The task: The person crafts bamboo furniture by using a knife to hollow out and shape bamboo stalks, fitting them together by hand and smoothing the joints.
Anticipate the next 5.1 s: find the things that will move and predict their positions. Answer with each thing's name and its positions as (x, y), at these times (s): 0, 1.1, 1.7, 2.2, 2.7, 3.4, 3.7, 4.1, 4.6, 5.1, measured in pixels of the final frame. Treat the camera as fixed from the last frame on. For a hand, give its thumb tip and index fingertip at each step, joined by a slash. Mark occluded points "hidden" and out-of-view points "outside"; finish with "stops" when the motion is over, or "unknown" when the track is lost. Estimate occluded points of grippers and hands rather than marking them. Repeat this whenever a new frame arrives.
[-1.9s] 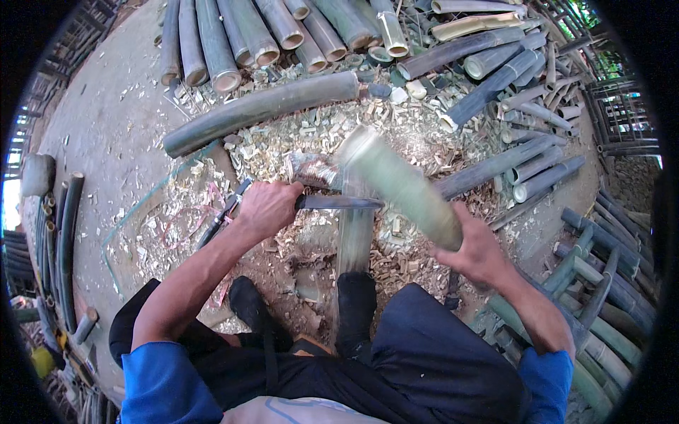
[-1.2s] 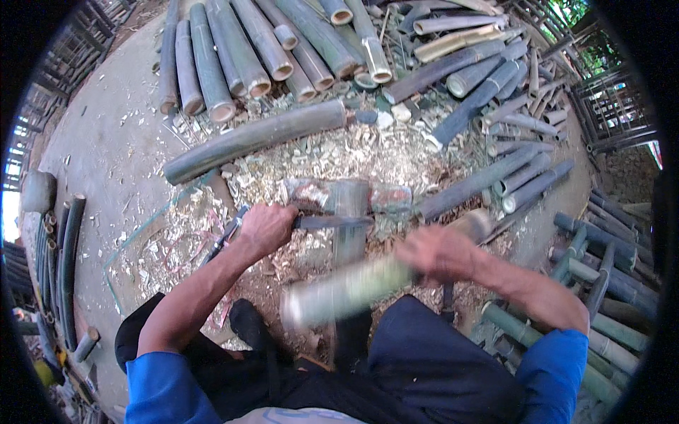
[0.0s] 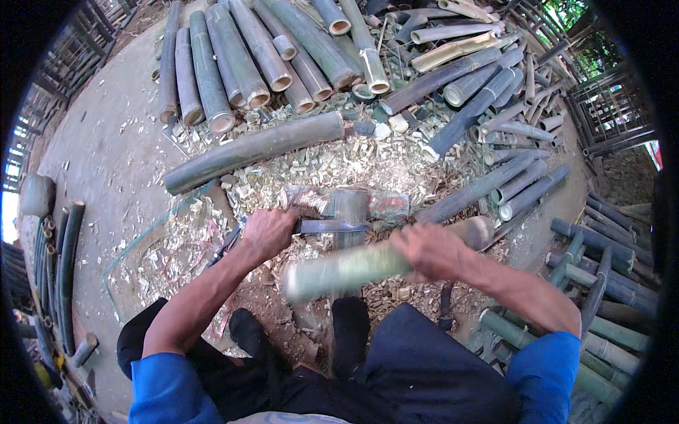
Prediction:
straight knife with black handle: (315, 226) (323, 171) (320, 188) (321, 188) (324, 187) (319, 193) (318, 197) (327, 212) (315, 231) (316, 228)
pale green bamboo mallet: (388, 260) (452, 196) (427, 193) (395, 206) (400, 217) (412, 153) (393, 204) (430, 203) (398, 214) (395, 277)
left hand: (287, 227)/(286, 222) (313, 179)/(290, 183) (310, 194)/(288, 192) (315, 197)/(287, 193) (312, 192)/(289, 188) (313, 202)/(288, 198) (302, 207)/(290, 208) (305, 214)/(299, 198) (286, 232)/(281, 227) (284, 226)/(283, 224)
right hand: (412, 259)/(404, 246) (440, 229)/(454, 192) (412, 244)/(430, 208) (399, 238)/(417, 200) (395, 227)/(405, 192) (391, 199)/(411, 154) (392, 225)/(402, 179) (431, 223)/(429, 201) (408, 255)/(414, 210) (422, 254)/(405, 227)

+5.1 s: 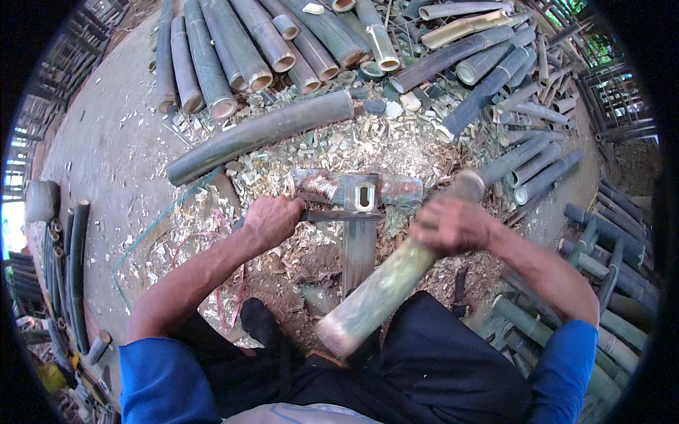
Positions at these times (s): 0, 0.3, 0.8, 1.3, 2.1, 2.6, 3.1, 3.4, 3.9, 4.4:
straight knife with black handle: (323, 215) (324, 214) (319, 212) (319, 207) (297, 204) (317, 178) (309, 178) (310, 181) (308, 194) (327, 180)
pale green bamboo mallet: (406, 265) (405, 264) (390, 247) (406, 212) (408, 189) (439, 177) (404, 203) (400, 206) (398, 198) (433, 193)
left hand: (290, 215)/(288, 213) (291, 214)/(293, 205) (290, 213)/(289, 206) (294, 209)/(291, 204) (302, 208)/(301, 196) (303, 183)/(283, 181) (300, 187)/(276, 184) (302, 187)/(278, 185) (300, 203)/(278, 197) (320, 189)/(298, 189)
right hand: (433, 240)/(415, 213) (425, 244)/(409, 217) (416, 239)/(405, 220) (424, 223)/(412, 198) (434, 203)/(429, 168) (431, 206)/(446, 166) (405, 234)/(420, 175) (398, 226)/(409, 173) (396, 225)/(404, 172) (426, 226)/(449, 173)

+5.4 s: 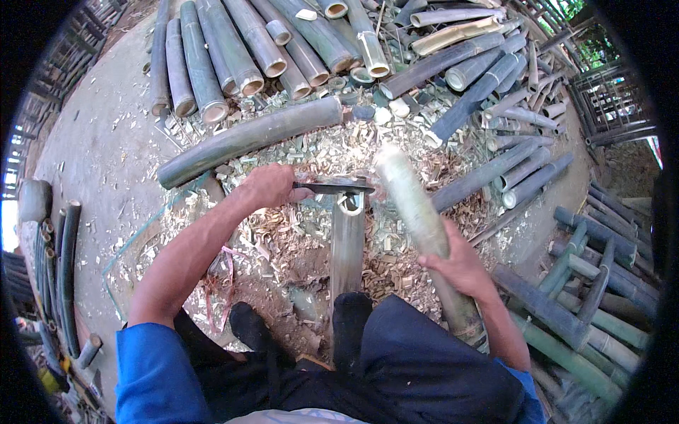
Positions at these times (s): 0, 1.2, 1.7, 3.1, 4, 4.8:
straight knife with black handle: (317, 187) (301, 217) (301, 213) (315, 213) (288, 154) (290, 164)
pale green bamboo mallet: (426, 235) (381, 239) (382, 222) (401, 233) (381, 279) hidden
left hand: (311, 198)/(284, 191) (270, 217)/(267, 215) (270, 213)/(270, 207) (286, 215)/(284, 208) (270, 167)/(269, 150) (320, 200)/(327, 179)
right hand: (422, 258)/(440, 215) (412, 246)/(396, 207) (406, 234)/(381, 207) (426, 233)/(403, 209) (401, 311)/(411, 278) (373, 343)/(398, 330)

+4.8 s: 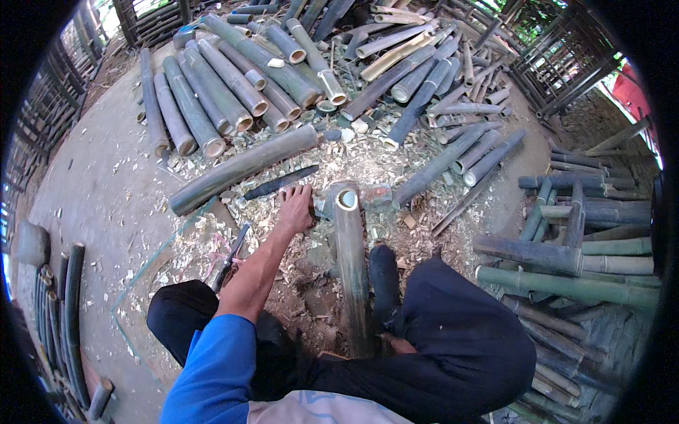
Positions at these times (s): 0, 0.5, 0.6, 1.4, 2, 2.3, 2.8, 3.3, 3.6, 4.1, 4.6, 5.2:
bamboo stalk with carved hole: (352, 265) (351, 263) (339, 257) (334, 252) (350, 247) (343, 226) stops
curved carving knife with black-wrapped handle: (437, 252) (437, 252) (437, 252) (437, 280) (412, 255) (371, 214) (386, 192) (373, 178) (380, 205) (322, 226) (325, 214) (324, 202)
left hand: (303, 210)/(305, 190) (350, 230)/(329, 224) (350, 237)/(337, 232) (344, 249)/(335, 240) (353, 248)/(344, 234) (400, 236)/(415, 208) (389, 206)/(401, 174) (389, 190)/(364, 152) (389, 228)/(397, 182) (314, 273)/(304, 248) (313, 269)/(307, 255) (304, 246)/(301, 235)
right hand: (382, 332)/(401, 315) (381, 329)/(397, 317) (379, 327)/(393, 315) (428, 287)/(442, 277) (410, 239)/(401, 233) (372, 252)/(371, 230) (385, 209)/(381, 200) (376, 193)/(370, 185) (379, 231)/(370, 219) (346, 222)/(331, 232) (342, 225)/(335, 237) (340, 224)/(327, 236)

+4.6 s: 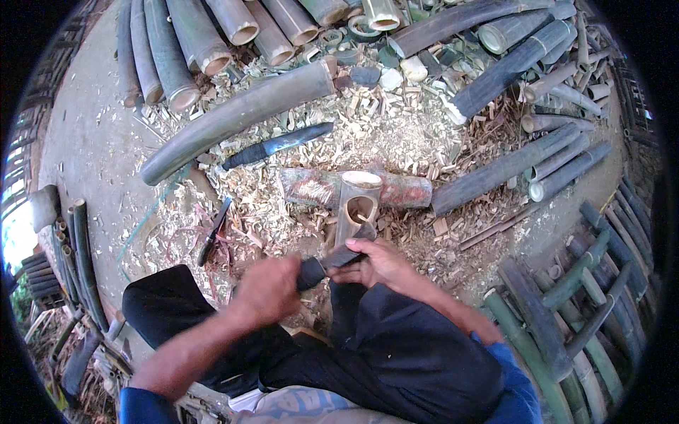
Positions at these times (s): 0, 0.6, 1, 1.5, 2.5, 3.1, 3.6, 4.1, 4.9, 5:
curved carving knife with black-wrapped handle: (310, 273) (307, 269) (365, 292) (314, 255) (302, 263) (303, 262) (345, 300) (419, 224) (410, 198) (406, 196)
left hand: (298, 293)/(296, 269) (285, 283)/(284, 264) (368, 299)/(359, 277) (295, 269)/(279, 256) (291, 280)/(277, 262) (294, 277)/(275, 264) (317, 319)/(317, 305) (429, 223)/(465, 192) (411, 207)/(431, 149) (405, 202)/(415, 144)
right hand: (349, 239)/(337, 250) (347, 238)/(328, 245) (364, 239)/(359, 252) (347, 212)/(330, 216) (338, 231)/(324, 238) (333, 215)/(318, 223) (348, 244)/(333, 250) (418, 201)/(420, 186) (403, 184)/(397, 167) (396, 181)/(390, 165)

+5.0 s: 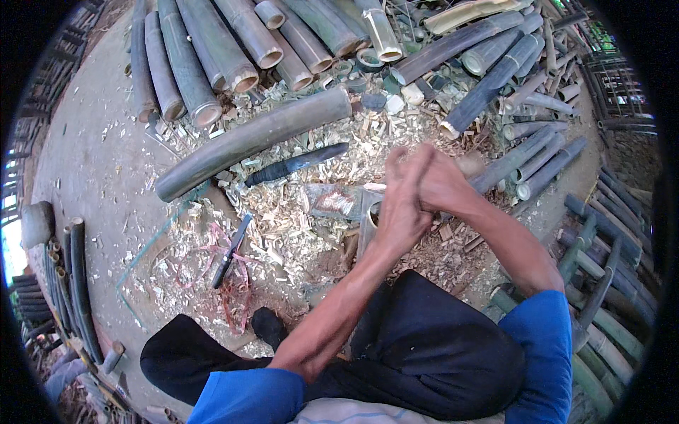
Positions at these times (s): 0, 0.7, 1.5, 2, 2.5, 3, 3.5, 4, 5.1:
curved carving knife with black-wrapped handle: (426, 191) (427, 243) (388, 271) (326, 212) (383, 278) (324, 237) (328, 253) (363, 259) (434, 225)
left hand: (421, 202)/(428, 150) (431, 264)/(451, 211) (384, 293)/(385, 232) (303, 232)/(295, 216) (384, 297)/(369, 293) (307, 254)/(304, 240) (327, 276)/(310, 262) (346, 284)/(340, 274) (437, 240)/(467, 206)
right hand: (408, 189)/(401, 176) (411, 252)/(404, 230) (389, 236)/(373, 239) (357, 216)/(342, 220) (383, 237)/(382, 256) (363, 219)/(346, 221) (347, 225)/(337, 233) (372, 238)/(352, 238) (431, 207)/(437, 192)

